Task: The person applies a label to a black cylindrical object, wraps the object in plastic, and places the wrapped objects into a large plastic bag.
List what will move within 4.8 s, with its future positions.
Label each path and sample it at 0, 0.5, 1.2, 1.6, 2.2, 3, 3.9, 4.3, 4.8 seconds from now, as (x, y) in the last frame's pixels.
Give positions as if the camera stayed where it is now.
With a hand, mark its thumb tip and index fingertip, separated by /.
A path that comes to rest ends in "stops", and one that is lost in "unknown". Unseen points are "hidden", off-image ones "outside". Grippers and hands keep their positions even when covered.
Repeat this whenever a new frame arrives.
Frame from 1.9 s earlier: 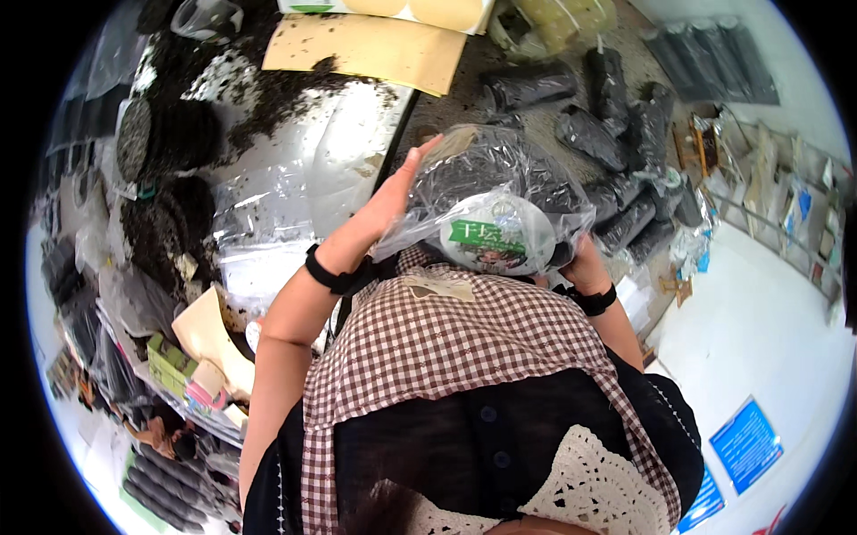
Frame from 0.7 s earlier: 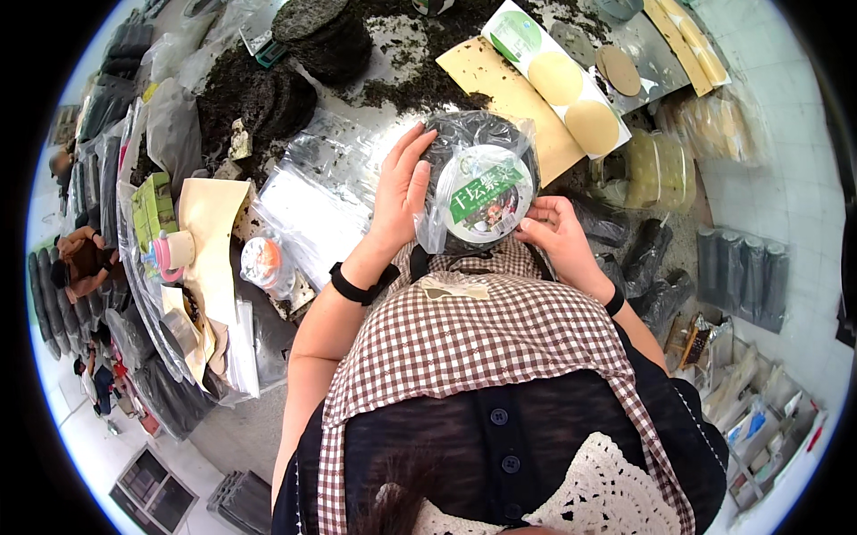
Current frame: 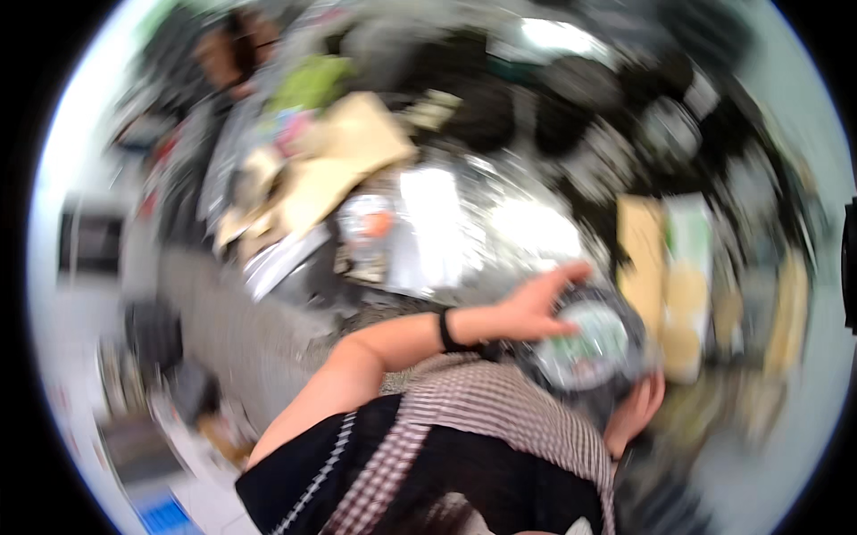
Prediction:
wrapped black seaweed cylinder with green label: (589, 345) (660, 339) hidden hidden hidden hidden hidden hidden hidden
clear plastic bag: hidden hidden (489, 219) (499, 249) (493, 259) (648, 253) (533, 310) (500, 289) (514, 298)
left hand: (574, 326)/(583, 266) (619, 305)/(632, 327) (489, 242)/(482, 241) (466, 265)/(463, 260) (490, 238)/(485, 233) (537, 239)/(528, 244) (514, 267)/(502, 269) (407, 304)/(407, 303) (451, 306)/(464, 307)
right hand: (628, 357)/(635, 339) (659, 356)/(666, 347) (503, 284)/(500, 282) (524, 227)/(522, 232) (510, 222)/(509, 228) (769, 224)/(775, 210) (530, 272)/(526, 268) (579, 213)/(592, 225) (524, 254)/(519, 256)

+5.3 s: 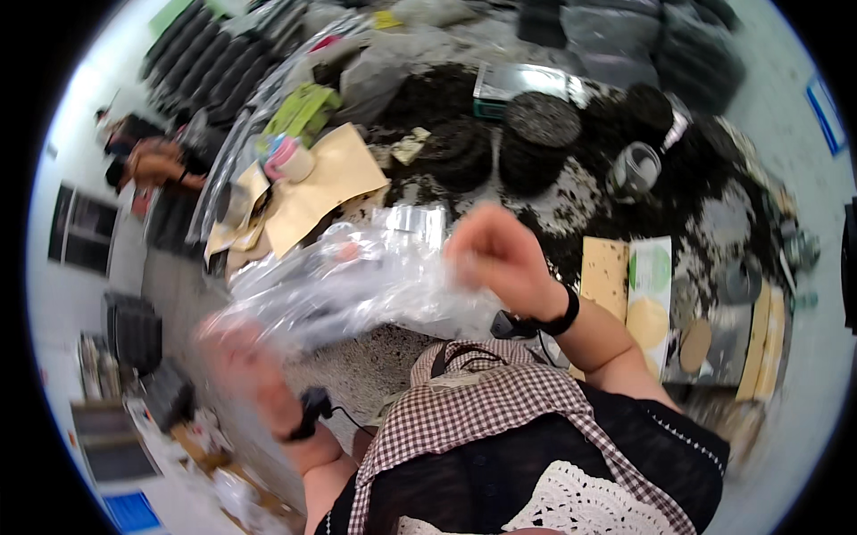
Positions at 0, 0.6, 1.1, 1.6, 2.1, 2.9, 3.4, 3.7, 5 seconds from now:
clear plastic bag: (351, 288) (456, 242) (470, 252) (476, 257) (470, 248) (506, 225) (476, 274) (455, 310) (481, 310)
round green and white label with cardboard back: (695, 344) (695, 344) (698, 341) (689, 360) (655, 162) (542, 131) (539, 230) (505, 258) hidden
stack of black seaweed discs: (541, 124) (541, 124) (541, 124) (541, 124) (541, 124) (541, 136) (535, 235) (505, 268) (508, 285)
left hand: (300, 310)/(305, 310) (434, 258)/(438, 248) (469, 253)/(477, 257) (475, 230)/(484, 235) (474, 215)/(483, 215) (530, 156)/(521, 166) (489, 234)/(498, 244) (478, 260)/(483, 270) (456, 257)/(458, 230)
right hand: (467, 274)/(461, 267) (616, 295)/(619, 288) (688, 337)/(694, 347) (681, 372)/(697, 380) (670, 191)/(666, 194) (554, 122)/(569, 121) (555, 228)/(570, 216) (564, 289)/(564, 228) (527, 303)/(549, 272)

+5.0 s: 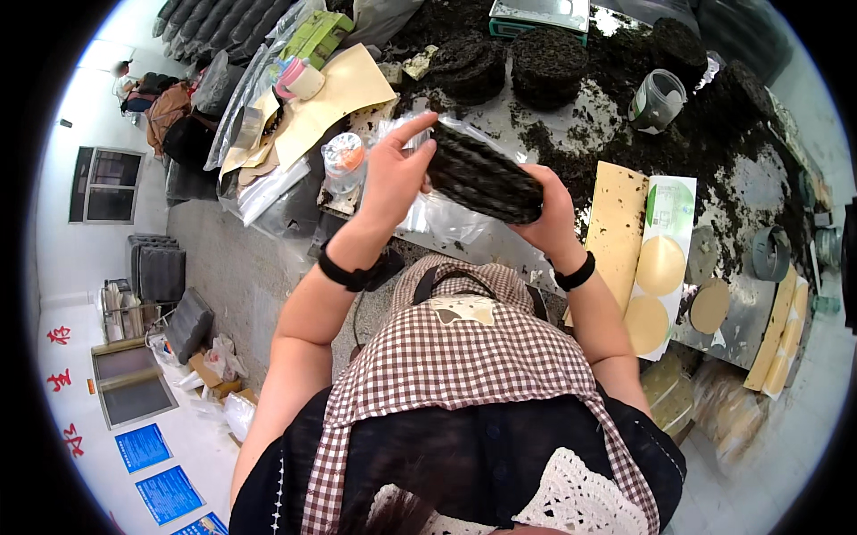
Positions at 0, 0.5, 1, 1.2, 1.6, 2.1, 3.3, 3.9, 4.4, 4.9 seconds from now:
clear plastic bag: (455, 201) (483, 185) (538, 173) (504, 166) (432, 175) (500, 179) (463, 157) (448, 185) (439, 180) (402, 126)
stack of black seaweed discs: (485, 174) (509, 222) (531, 163) (557, 179) (532, 235) (482, 178) (472, 181) hidden hidden hidden
stack of black seaweed discs: (469, 63) (469, 63) (469, 63) (469, 63) (469, 63) (469, 63) (479, 70) (497, 211) (508, 211) (372, 111)
left hand: (428, 142)/(433, 117) (478, 182)/(496, 163) (622, 283)/(665, 269) (591, 275)/(637, 244) (438, 244)/(456, 206) (470, 150)/(483, 148) (408, 93)/(417, 86) (513, 135)/(525, 102) (486, 218)/(509, 161) (427, 145)/(454, 102)
right hand: (511, 201)/(534, 166) (542, 258)/(544, 218) (550, 163)/(577, 157) (578, 180)/(577, 153) (556, 215)/(553, 201) (449, 48)/(454, 56) (503, 60)/(513, 63) (502, 216)/(485, 198) (540, 205)/(526, 167) (501, 233)/(491, 229)

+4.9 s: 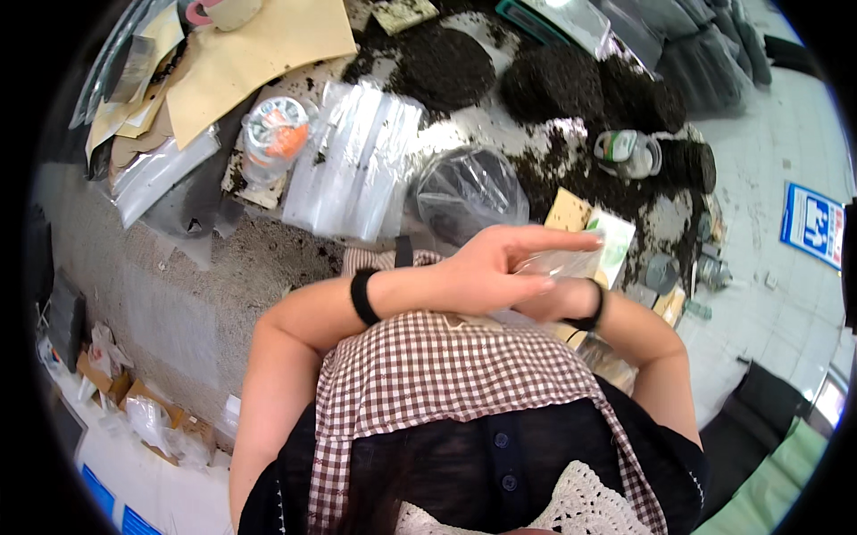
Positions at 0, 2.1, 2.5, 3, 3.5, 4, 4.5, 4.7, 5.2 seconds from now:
clear plastic bag: (479, 207) (498, 219) (505, 250) (415, 282) (545, 290) (605, 316) (531, 293) (527, 304) (583, 278)
stack of black seaweed discs: (445, 68) (637, 121) (664, 196) (502, 307) (574, 364) (560, 331) (521, 273) (506, 275) (583, 257)
left hand: (548, 287)/(586, 239) (518, 105)/(516, 80) (525, 121)/(532, 97) (435, 237)/(439, 184) (562, 267)/(580, 221) (608, 312)/(629, 269) (608, 373)/(648, 329) (616, 413)/(673, 371) (561, 396)/(615, 349)
right hand: (524, 312)/(501, 295) (649, 152)/(636, 135) (619, 224)/(620, 197) (506, 297)/(548, 257) (569, 303)/(583, 265) (533, 268)/(508, 243) (563, 260)/(546, 212) (560, 270)/(558, 208) (552, 145)/(530, 135)

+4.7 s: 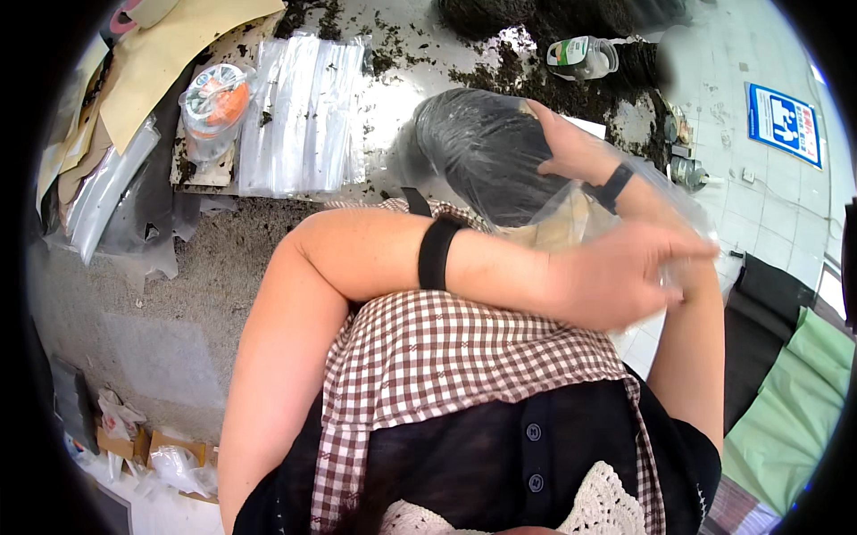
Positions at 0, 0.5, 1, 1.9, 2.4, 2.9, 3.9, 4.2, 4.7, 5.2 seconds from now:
clear plastic bag: (536, 174) (602, 107) (597, 52) (593, 168) (564, 204) (635, 162) (563, 102) (567, 110) (609, 134) (560, 142)
stack of black seaweed discs: (498, 163) (574, 81) (587, 35) (593, 179) hidden hidden hidden hidden hidden hidden
stack of black seaweed discs: (482, 11) (482, 11) (475, 4) (663, 58) (539, 169) (645, 165) (548, 123) (549, 129) (601, 153) hidden
stack of black seaweed discs: hidden hidden hidden hidden hidden (686, 101) (496, 19) (455, 30) (659, 55) (614, 137)
left hand: (670, 274)/(713, 215) (628, 236)/(658, 183) (585, 44)/(548, 29) (614, 1)/outside (623, 115)/(629, 78) (626, 142)/(635, 74) (556, 111)/(518, 39) (555, 140)/(517, 64) (598, 81)/(599, 25) (588, 30)/outside
right hand: (547, 166)/(530, 102) (512, 43)/(486, 39) outside/(523, 5) (658, 102)/(669, 71) (529, 166)/(500, 122) (665, 283)/(658, 273) outside/(499, 1) (463, 31)/(463, 33) (671, 83)/(653, 61) (614, 158)/(635, 101)

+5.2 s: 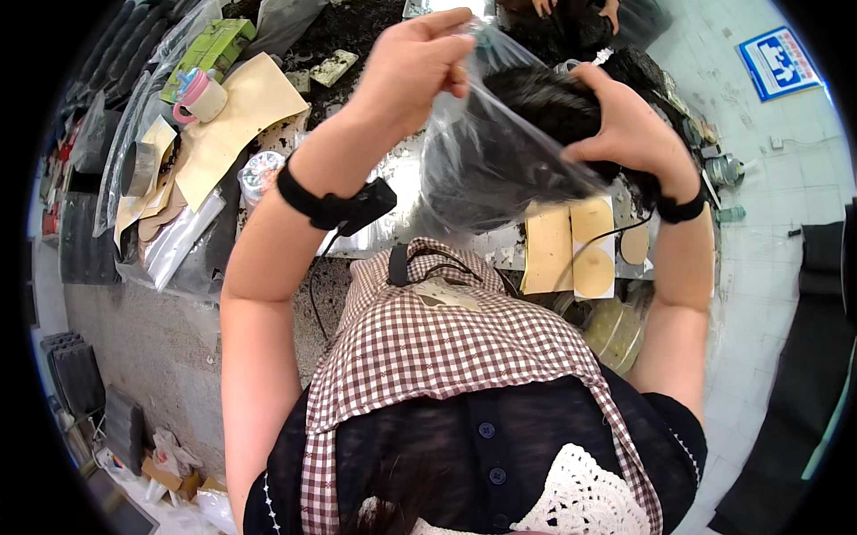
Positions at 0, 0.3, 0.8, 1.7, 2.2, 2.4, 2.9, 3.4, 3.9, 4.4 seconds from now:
clear plastic bag: (502, 147) (503, 182) (502, 148) (533, 172) (516, 139) (543, 127) (554, 130) (545, 142) (524, 147) (541, 160)
stack of black seaweed discs: (549, 120) (527, 178) (492, 148) (515, 187) (547, 159) (548, 144) (557, 143) (538, 152) (526, 153) (547, 166)
left hand: (458, 39)/(457, 17) (531, 86)/(540, 63) (515, 31)/outside (470, 173)/(445, 36) (481, 105)/(507, 104) (472, 75)/(493, 67) (495, 72)/(517, 71) (540, 89)/(546, 83) (561, 134)/(568, 100) (532, 115)/(527, 93)
right hand: (571, 146)/(564, 81) (509, 164)/(502, 133) (565, 157)/(560, 106) (528, 218)/(548, 158) (545, 171)/(537, 161) (609, 122)/(594, 97) (581, 118)/(569, 90) (619, 109)/(599, 115) (548, 111)/(546, 97) (556, 134)/(552, 117)

